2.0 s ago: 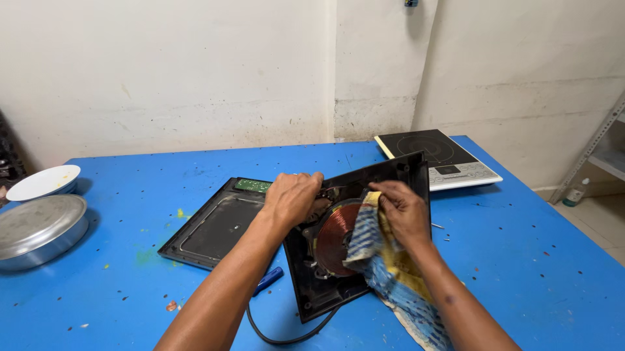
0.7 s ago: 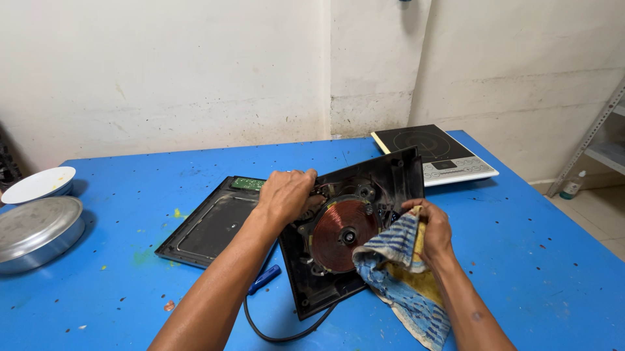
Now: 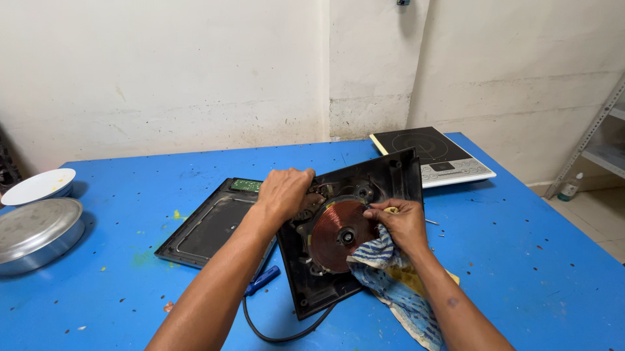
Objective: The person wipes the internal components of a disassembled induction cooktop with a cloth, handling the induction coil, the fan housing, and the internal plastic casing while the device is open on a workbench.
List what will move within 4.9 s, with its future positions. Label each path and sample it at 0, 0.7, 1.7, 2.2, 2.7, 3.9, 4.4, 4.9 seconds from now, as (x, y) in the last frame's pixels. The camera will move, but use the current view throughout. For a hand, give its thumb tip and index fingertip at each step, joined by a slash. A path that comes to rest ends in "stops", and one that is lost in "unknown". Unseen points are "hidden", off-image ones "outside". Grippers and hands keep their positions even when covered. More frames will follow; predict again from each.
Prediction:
black cooktop base with copper coil: (350, 234) (323, 240) (326, 245) (347, 265) stops
yellow and blue striped cloth: (400, 281) (402, 311) (416, 296) (431, 291) (439, 267) (401, 248) stops
small black knob with silver tip: hidden (317, 209) (317, 209) (317, 209) (317, 209) (289, 233) hidden hidden
left hand: (321, 200)/(303, 185) (286, 201)/(276, 195) (277, 246)/(274, 257) (301, 287)/(286, 296) (297, 254)/(292, 235) (314, 244)/(312, 237) stops
right hand: (366, 213)/(369, 208) (396, 276)/(396, 280) (387, 239)/(387, 244) (397, 245)/(396, 247) (423, 182)/(426, 200) (323, 232)/(323, 224) (328, 251)/(320, 243) (324, 247)/(312, 234)

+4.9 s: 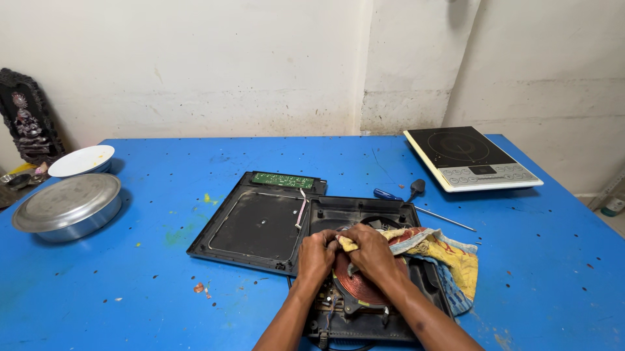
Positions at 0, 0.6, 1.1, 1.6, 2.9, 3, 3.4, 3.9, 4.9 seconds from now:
yellow and blue striped cloth: (437, 257) (440, 258) (444, 259) (441, 257) (459, 236) (463, 243) (465, 267) (462, 277) (460, 276)
left hand: (338, 240)/(338, 232) (342, 242)/(337, 233) (341, 240)/(337, 231) (339, 240)/(339, 233) (324, 227)/(330, 222) (323, 222)/(331, 222) (315, 223)/(324, 228) (315, 223)/(329, 227) (326, 230)/(326, 228)
right hand: (352, 247)/(340, 233) (348, 235)/(344, 227) (365, 240)/(356, 227) (356, 238)/(346, 234) (487, 206)/(493, 197) (497, 213)/(503, 205) (495, 253)/(502, 244) (483, 279)/(484, 271) (479, 281)/(480, 273)

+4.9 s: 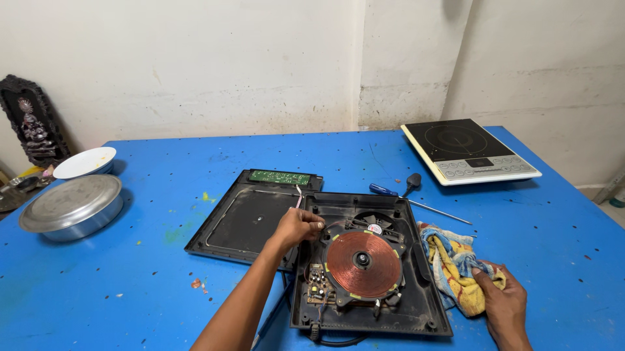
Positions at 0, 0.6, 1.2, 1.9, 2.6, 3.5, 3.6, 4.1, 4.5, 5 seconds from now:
left hand: (322, 224)/(322, 222) (319, 228)/(319, 228) (327, 228)/(319, 231) (325, 235)/(326, 229) (323, 235)/(325, 233) (319, 232)/(320, 236) (320, 236)/(318, 238) (325, 231)/(326, 230) (327, 229)/(324, 228) (329, 232)/(320, 226)

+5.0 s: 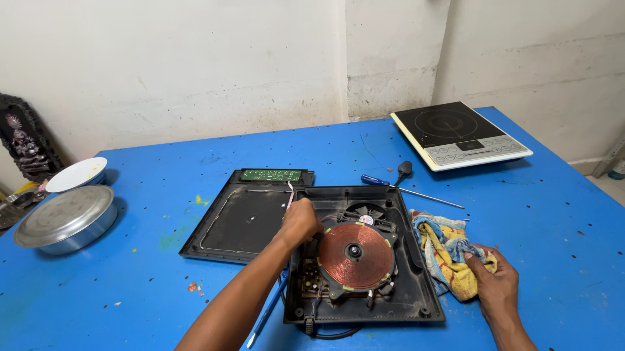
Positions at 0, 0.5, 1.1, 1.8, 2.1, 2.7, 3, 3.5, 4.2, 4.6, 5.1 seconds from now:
yellow and blue striped cloth: (449, 254) (448, 256) (447, 255) (450, 256) (449, 255) (450, 257) (450, 257) (450, 257) (448, 256) (451, 253) (445, 228)
left hand: (321, 229)/(312, 223) (317, 221)/(315, 217) (315, 222)/(315, 220) (322, 231)/(318, 227) (317, 232)/(321, 227) (323, 234)/(319, 228) (322, 231)/(323, 228) (309, 218)/(311, 213) (320, 234)/(324, 230) (320, 240)/(323, 226) (318, 260)/(322, 247)
right hand: (467, 255)/(468, 248) (467, 256)/(468, 249) (466, 256)/(467, 248) (468, 257)/(469, 249) (467, 256)/(467, 248) (467, 256)/(468, 248) (466, 257)/(469, 248) (468, 257)/(468, 250) (466, 257)/(466, 249) (468, 246)/(468, 236) (456, 185)/(457, 174)

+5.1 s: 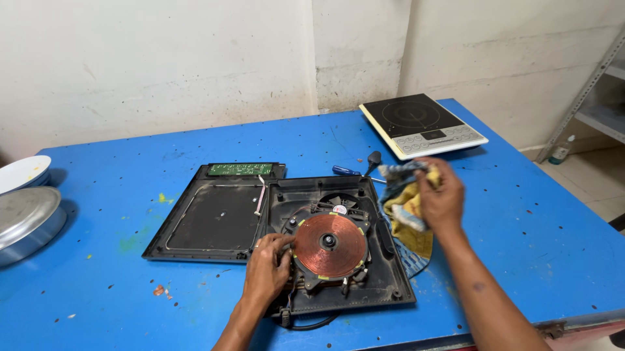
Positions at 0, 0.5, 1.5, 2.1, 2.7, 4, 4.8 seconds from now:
yellow and blue striped cloth: (408, 213) (398, 214) (394, 220) (394, 220) (394, 220) (394, 220) (377, 213)
round black sensor cap: (329, 240) (329, 240) (325, 240) (323, 239) (330, 230) (329, 224) (299, 245)
left hand: (289, 251)/(292, 238) (286, 252)/(292, 241) (287, 253)/(292, 241) (287, 254)/(292, 242) (287, 254)/(292, 243) (328, 229)/(325, 221) (309, 247)/(306, 237)
right hand: (417, 172)/(418, 161) (375, 231)/(362, 215) (330, 244)/(329, 236) (326, 244)/(337, 235) (340, 233)/(333, 228) (343, 219)/(335, 210) (379, 210)/(390, 206)

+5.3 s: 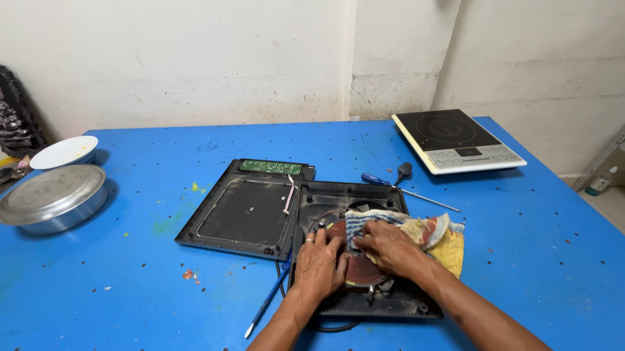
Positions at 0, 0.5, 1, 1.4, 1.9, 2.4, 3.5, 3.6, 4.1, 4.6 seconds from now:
yellow and blue striped cloth: (425, 237) (432, 239) (414, 245) (429, 250) (431, 249) (430, 247) (438, 247) (438, 245) (441, 246) (453, 242)
round black sensor cap: hidden hidden hidden (340, 254) (341, 256) (341, 255) (345, 228) (346, 226) (346, 228) (348, 230)
left hand: (344, 256)/(340, 242) (344, 256)/(340, 241) (343, 258)/(338, 244) (346, 264)/(337, 249) (346, 267)/(336, 255) (345, 265)/(336, 255) (348, 234)/(342, 224) (348, 233)/(342, 223) (348, 234)/(341, 228) (350, 238)/(345, 227)
right hand: (362, 252)/(356, 243) (363, 235)/(359, 227) (378, 245)/(373, 241) (355, 242)/(348, 239) (358, 246)/(352, 241) (360, 244)/(351, 241) (371, 248)/(361, 248) (376, 245)/(363, 244) (376, 241)/(367, 241) (449, 203)/(441, 195)

